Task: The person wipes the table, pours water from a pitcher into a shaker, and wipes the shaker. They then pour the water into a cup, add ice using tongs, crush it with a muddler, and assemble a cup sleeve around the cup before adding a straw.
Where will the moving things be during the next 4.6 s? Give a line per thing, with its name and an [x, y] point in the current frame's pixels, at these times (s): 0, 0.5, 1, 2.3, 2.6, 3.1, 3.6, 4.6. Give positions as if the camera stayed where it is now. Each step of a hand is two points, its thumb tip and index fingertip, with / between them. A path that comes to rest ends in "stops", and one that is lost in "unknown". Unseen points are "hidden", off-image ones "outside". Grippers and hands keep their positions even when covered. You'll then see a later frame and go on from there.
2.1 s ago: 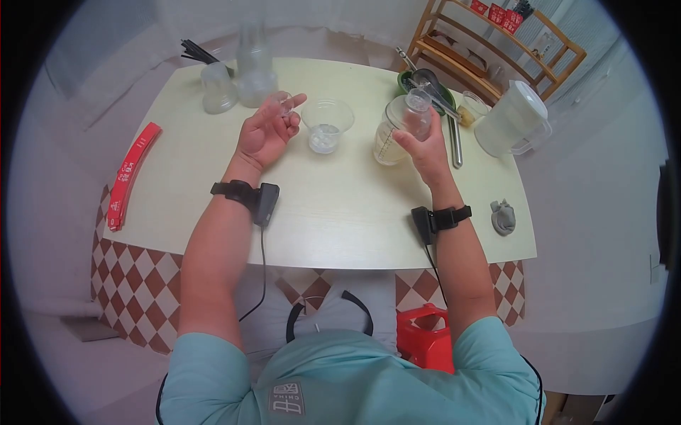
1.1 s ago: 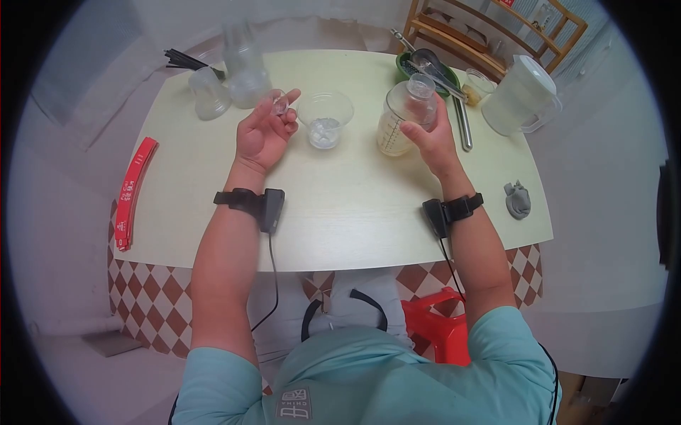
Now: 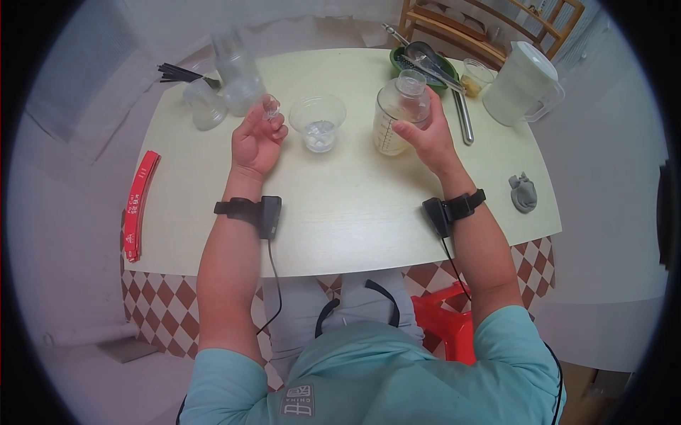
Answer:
clear plastic shaker: hidden [397, 117] [393, 117] [459, 164] [500, 151] [493, 107] stops
small clear shaker cap: [270, 108] [261, 101] [420, 73] [499, 139] [534, 130] [517, 90] [514, 86] [509, 78]
clear plastic cup with ice: [318, 123] [318, 123] [318, 123] [318, 123] [318, 123] [318, 123] [318, 123] [336, 133]
left hand: [256, 106]/[268, 98] [241, 99]/[254, 82] [422, 89]/[417, 60] [257, 112]/[250, 127] [243, 114]/[240, 133] [251, 111]/[246, 132] [277, 109]/[284, 107] [310, 128]/[312, 123]

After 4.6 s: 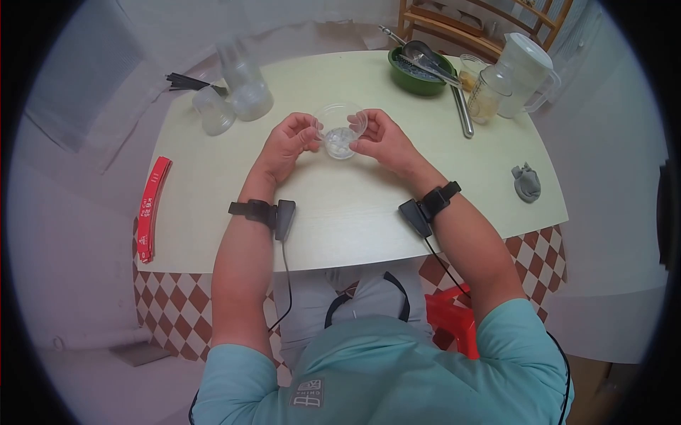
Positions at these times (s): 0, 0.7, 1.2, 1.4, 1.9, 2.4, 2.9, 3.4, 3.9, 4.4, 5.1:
clear plastic cup lid: hidden hidden hidden hidden [252, 76] [349, 123] [345, 124] stops
left hand: [313, 127]/[316, 123] [285, 105]/[284, 107] [266, 94]/[250, 83] [267, 97]/[252, 87] [267, 87]/[248, 75] [359, 146]/[349, 114] [347, 145]/[331, 104] [347, 143]/[329, 104] [345, 141]/[326, 102] [179, 90]/[177, 95] [163, 78]/[161, 86]
right hand: [350, 146]/[354, 117] [347, 152]/[352, 113] [347, 153]/[353, 112] [347, 153]/[353, 113] [348, 154]/[353, 113] [346, 151]/[351, 117] [350, 151]/[359, 100] stops

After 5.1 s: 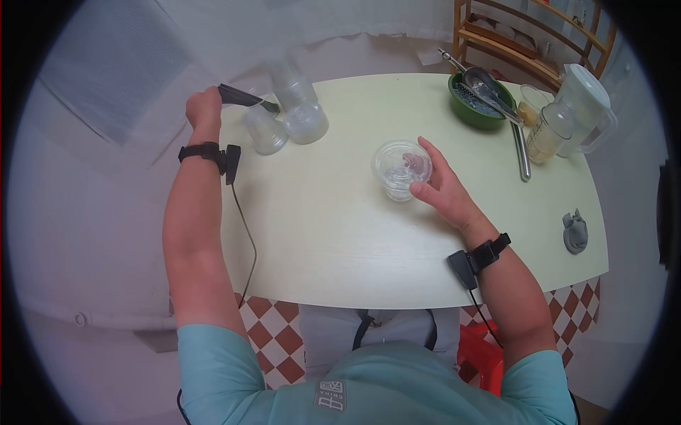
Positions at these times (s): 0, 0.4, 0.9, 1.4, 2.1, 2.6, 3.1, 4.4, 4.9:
clear plastic cup with ice: [401, 171] [408, 176] [412, 181] [413, 180] [407, 178] [403, 178] [396, 172] [395, 162] [397, 159]
clear plastic cup lid: [402, 163] [408, 168] [412, 171] [412, 171] [408, 168] [404, 168] [397, 163] [395, 151] [397, 149]
black straw: hidden [258, 73] [378, 153] [401, 161] [400, 161] [396, 161] [389, 156] [387, 142] [389, 141]
red cup sleeve with white lettering: [194, 218] [194, 218] [194, 218] [194, 218] [194, 218] [194, 218] [194, 218] [194, 214] [269, 180]
left hand: [211, 91]/[209, 98] [199, 81]/[195, 75] [331, 129]/[335, 110] [370, 140]/[373, 127] [394, 180]/[384, 144] [394, 182]/[389, 139] [389, 175]/[379, 137] [205, 209]/[191, 201] [241, 169]/[256, 161]
right hand: [409, 187]/[420, 141] [410, 187]/[419, 142] [410, 188]/[417, 142] [410, 189]/[416, 142] [411, 186]/[420, 141] [410, 186]/[420, 139] [411, 179]/[426, 135] [419, 166]/[426, 142] [450, 150]/[444, 150]

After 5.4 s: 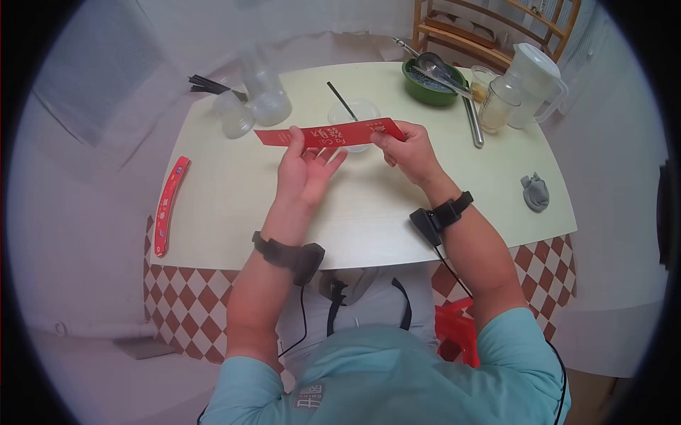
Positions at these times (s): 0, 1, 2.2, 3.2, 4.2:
red cup sleeve with white lettering: [330, 135] [332, 188] [338, 188] stops
left hand: [298, 129]/[317, 129] [325, 169]/[331, 167] [331, 170]/[335, 163] [333, 169]/[338, 162] [328, 167]/[331, 159]
right hand: [372, 137]/[369, 135] [362, 175]/[358, 176] [351, 182]/[352, 183] [350, 174]/[352, 175] [359, 150]/[363, 166]

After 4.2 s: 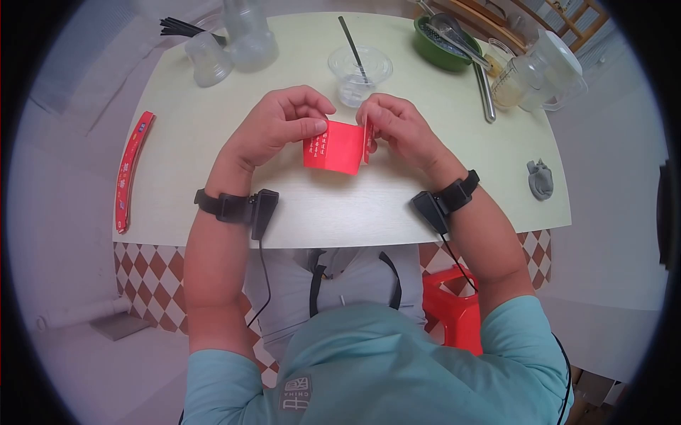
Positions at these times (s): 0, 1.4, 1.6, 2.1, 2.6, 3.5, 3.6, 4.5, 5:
red cup sleeve with white lettering: [336, 147] [288, 110] [248, 122] [133, 163] [148, 169] [148, 169] [148, 169] hidden hidden
red cup sleeve with colorful pictures: [128, 170] [128, 170] [128, 170] [129, 164] [130, 158] [124, 150] [131, 147] [141, 152] [189, 105]
stack of red cup sleeves: [128, 171] [128, 171] [128, 171] [128, 171] [128, 171] [124, 158] [129, 156] [145, 159] [145, 156]
left hand: [324, 124]/[328, 114] [226, 68]/[245, 52] [191, 93]/[208, 56] [155, 104]/[141, 115] [131, 138]/[118, 135] [133, 156]/[119, 137] [144, 155]/[129, 138] [149, 144]/[135, 138] [175, 75]/[161, 78]
right hand: [367, 106]/[368, 127] [365, 124]/[354, 116] [361, 145]/[341, 136] [358, 150]/[336, 138] [356, 147]/[335, 134] [352, 145]/[336, 134] [353, 146]/[336, 135] [353, 146]/[336, 135] [354, 152]/[334, 131]

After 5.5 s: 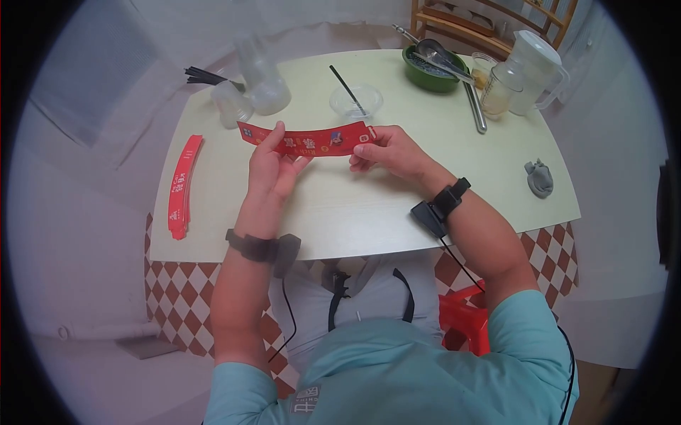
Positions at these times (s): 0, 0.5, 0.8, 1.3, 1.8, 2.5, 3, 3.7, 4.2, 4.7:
red cup sleeve with colorful pictures: [306, 142] [316, 163] [329, 162] [346, 162] [345, 162] [347, 153] [342, 155] [350, 161] stops
left hand: [278, 123]/[286, 125] [292, 128]/[310, 124] [323, 152]/[330, 152] [332, 155]/[341, 146] [333, 160]/[339, 147] [332, 151]/[339, 134] [327, 147]/[334, 136] [337, 155]/[343, 143] stops

